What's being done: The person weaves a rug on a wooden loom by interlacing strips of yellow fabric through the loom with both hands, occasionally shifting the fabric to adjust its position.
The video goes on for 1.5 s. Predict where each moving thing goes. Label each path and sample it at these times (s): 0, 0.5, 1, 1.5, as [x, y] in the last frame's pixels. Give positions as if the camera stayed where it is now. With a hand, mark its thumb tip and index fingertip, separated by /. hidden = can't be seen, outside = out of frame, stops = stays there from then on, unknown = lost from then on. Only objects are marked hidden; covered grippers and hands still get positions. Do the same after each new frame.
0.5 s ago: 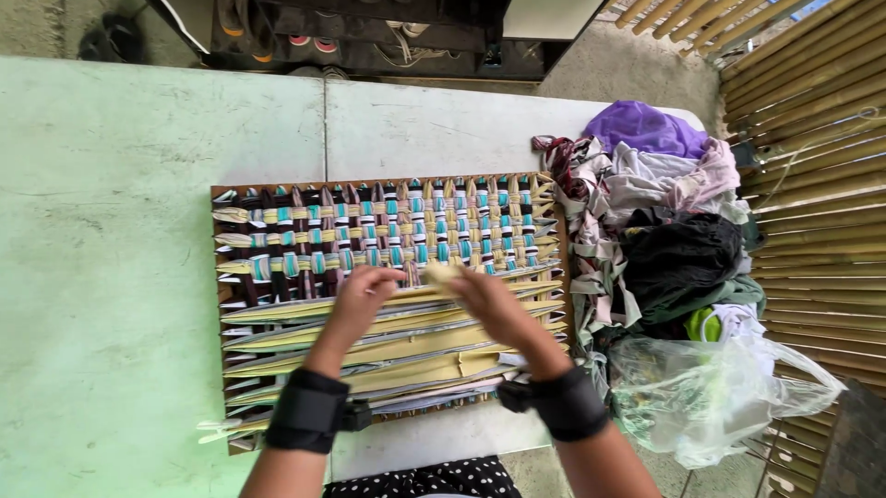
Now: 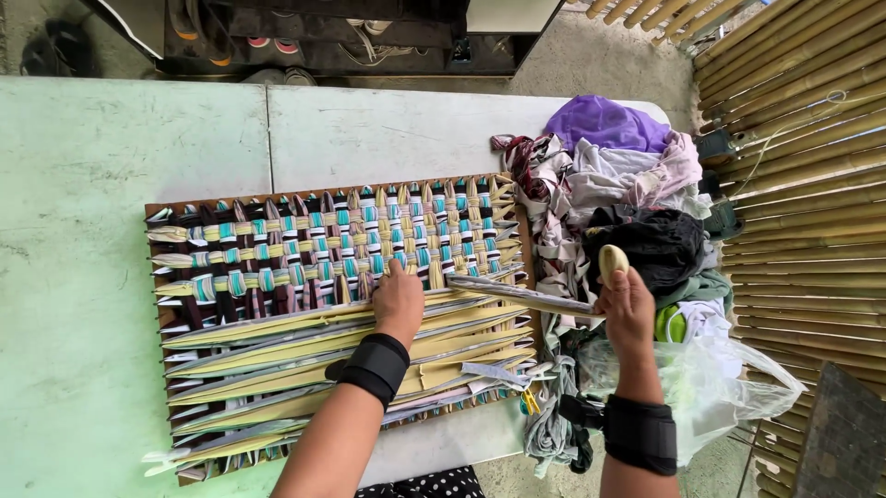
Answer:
yellow and gray fabric strip: [574, 303] [446, 276] [435, 291] [433, 300]
left hand: [413, 287]/[405, 290] [437, 288]/[418, 287] [426, 297]/[416, 296] [424, 312]/[421, 305]
right hand: [619, 273]/[602, 278] [452, 279]/[454, 271] [437, 290]/[442, 293] [435, 290]/[440, 295]

